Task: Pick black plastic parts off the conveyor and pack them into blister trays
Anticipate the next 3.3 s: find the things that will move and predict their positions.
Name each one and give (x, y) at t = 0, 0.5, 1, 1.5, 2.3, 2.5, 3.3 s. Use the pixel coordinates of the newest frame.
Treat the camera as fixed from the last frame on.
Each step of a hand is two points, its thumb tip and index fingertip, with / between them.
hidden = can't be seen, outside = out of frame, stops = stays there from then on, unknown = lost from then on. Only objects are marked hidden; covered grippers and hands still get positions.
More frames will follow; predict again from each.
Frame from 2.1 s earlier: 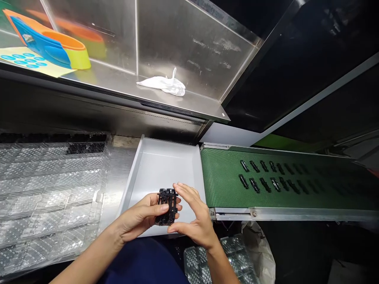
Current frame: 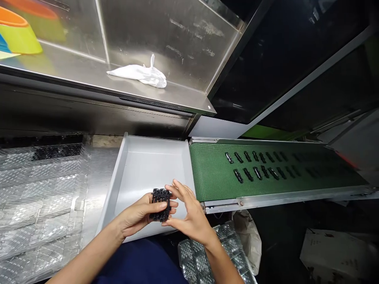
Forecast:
stack of black plastic parts: (161, 205) (165, 201) (157, 191) (158, 207) (160, 200) (152, 200) (136, 214)
black plastic part: (229, 158) (230, 157) (168, 190) hidden hidden hidden hidden
black plastic part: (238, 175) (238, 175) (238, 175) (238, 175) (235, 175) (228, 177) (114, 232)
left hand: (169, 204)/(174, 197) (174, 199)/(177, 194) (166, 190)/(169, 185) (163, 203)/(167, 196) (170, 201)/(173, 192) (166, 198)/(168, 191) (145, 211)/(152, 203)
right hand: (161, 227)/(172, 180) (228, 152)/(227, 153) (173, 194)/(167, 187) (161, 230)/(167, 187) (232, 173)/(233, 172) (224, 174)/(221, 176) (144, 238)/(146, 190)

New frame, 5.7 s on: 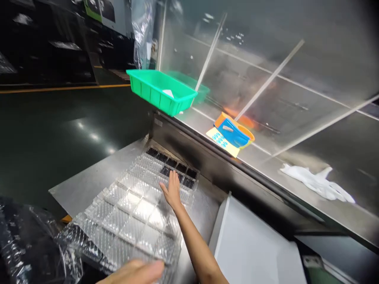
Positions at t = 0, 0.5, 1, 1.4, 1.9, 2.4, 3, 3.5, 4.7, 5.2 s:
right hand: (160, 183)/(171, 171) outside outside outside outside outside outside outside outside outside

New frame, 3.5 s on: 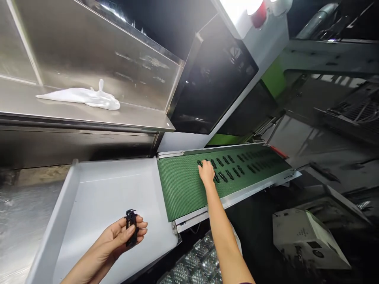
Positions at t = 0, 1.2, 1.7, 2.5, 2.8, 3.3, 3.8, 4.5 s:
stack of black plastic parts: (131, 228) outside outside (149, 225) (131, 225) outside outside (118, 235)
black plastic part: (211, 181) (211, 181) (211, 181) (206, 180) (167, 208) hidden hidden hidden
left hand: (136, 224)/(143, 220) outside/(60, 267) outside/(88, 259) (153, 217)/(159, 217) (139, 220)/(144, 219) (57, 281)/(81, 262) outside/(68, 262) (125, 227)/(132, 218)
right hand: (195, 165)/(197, 162) outside outside/(66, 250) (205, 173)/(204, 174) (174, 203)/(168, 207) outside/(53, 252) outside/(36, 253) (200, 160)/(201, 159)

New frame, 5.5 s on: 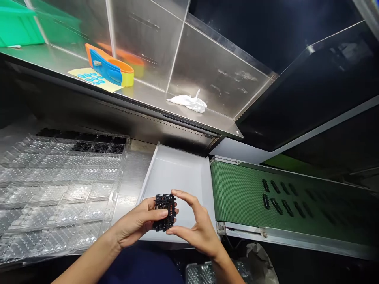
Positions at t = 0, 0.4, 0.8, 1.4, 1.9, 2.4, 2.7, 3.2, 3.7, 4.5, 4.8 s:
stack of black plastic parts: (165, 212) (175, 212) (198, 209) (193, 212) (165, 213) (179, 211) (202, 209) (201, 216) (161, 213) (93, 204) (54, 206)
black plastic part: (266, 201) (266, 201) (266, 195) (194, 210) hidden hidden hidden hidden hidden hidden hidden
black plastic part: (277, 205) (277, 205) (277, 205) (277, 205) (277, 205) (277, 205) (275, 200) (206, 215) hidden hidden hidden
left hand: (169, 211)/(174, 205) (184, 213)/(185, 206) (208, 208)/(205, 204) (201, 210)/(200, 208) (173, 209)/(178, 205) (191, 210)/(189, 204) (214, 211)/(209, 204) (209, 215)/(208, 212) (165, 208)/(170, 201) (103, 200)/(112, 190) (71, 201)/(78, 189)
right hand: (167, 234)/(175, 195) (174, 237)/(182, 195) (260, 186)/(259, 184) (206, 209)/(198, 202) (165, 240)/(174, 190) (206, 205)/(210, 182) (276, 193)/(276, 190) (217, 213)/(207, 210) (164, 241)/(173, 185) (112, 195)/(122, 177) (61, 198)/(59, 204)

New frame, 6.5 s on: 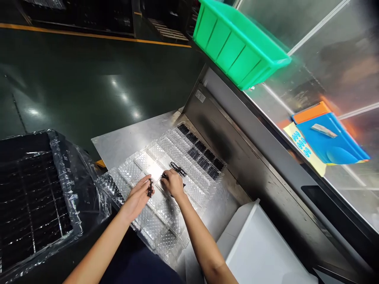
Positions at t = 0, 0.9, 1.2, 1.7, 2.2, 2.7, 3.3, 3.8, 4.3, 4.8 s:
stack of black plastic parts: (150, 188) (163, 214) (164, 218) (167, 218) (170, 223) (159, 208) (166, 205) (170, 210) (174, 226) (176, 227)
black plastic part: (181, 187) (181, 187) (181, 187) (181, 187) (181, 187) (179, 186) (173, 203) hidden hidden hidden
left hand: (150, 181)/(151, 176) (165, 202)/(171, 207) (167, 205)/(175, 207) (169, 205)/(179, 208) (172, 216)/(178, 218) (162, 202)/(168, 203) (176, 212)/(174, 201) (177, 212)/(177, 204) (178, 225)/(182, 221) (179, 229)/(184, 223)
right hand: (163, 180)/(162, 175) (157, 230)/(165, 200) (160, 238)/(168, 206) (161, 241)/(171, 204) (172, 232)/(178, 198) (179, 188)/(181, 186) (176, 209)/(176, 214) (170, 230)/(171, 222) (167, 253)/(178, 205) (169, 251)/(183, 205)

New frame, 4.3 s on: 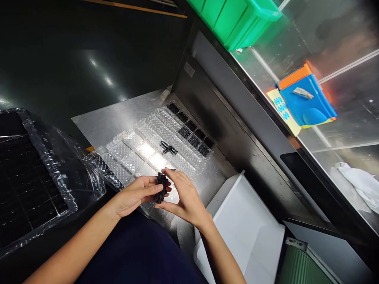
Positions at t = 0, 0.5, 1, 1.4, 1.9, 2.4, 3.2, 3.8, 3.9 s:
stack of black plastic parts: (161, 188) (163, 189) (161, 189) (161, 189) (147, 181) (156, 177) (155, 182) (145, 167) (142, 165)
black plastic part: hidden hidden hidden hidden (168, 171) (162, 179) hidden hidden hidden
left hand: (165, 186)/(170, 185) (166, 189)/(171, 187) (163, 189)/(170, 187) (164, 189)/(171, 186) (154, 182)/(157, 179) (161, 179)/(162, 175) (160, 183)/(163, 181) (153, 166)/(154, 162) (152, 164)/(152, 160)
right hand: (155, 209)/(164, 169) (158, 208)/(169, 169) (155, 212)/(170, 166) (155, 213)/(173, 165) (171, 171)/(171, 171) (159, 183)/(163, 173) (151, 204)/(158, 166) (166, 147)/(166, 147) (164, 150)/(165, 151)

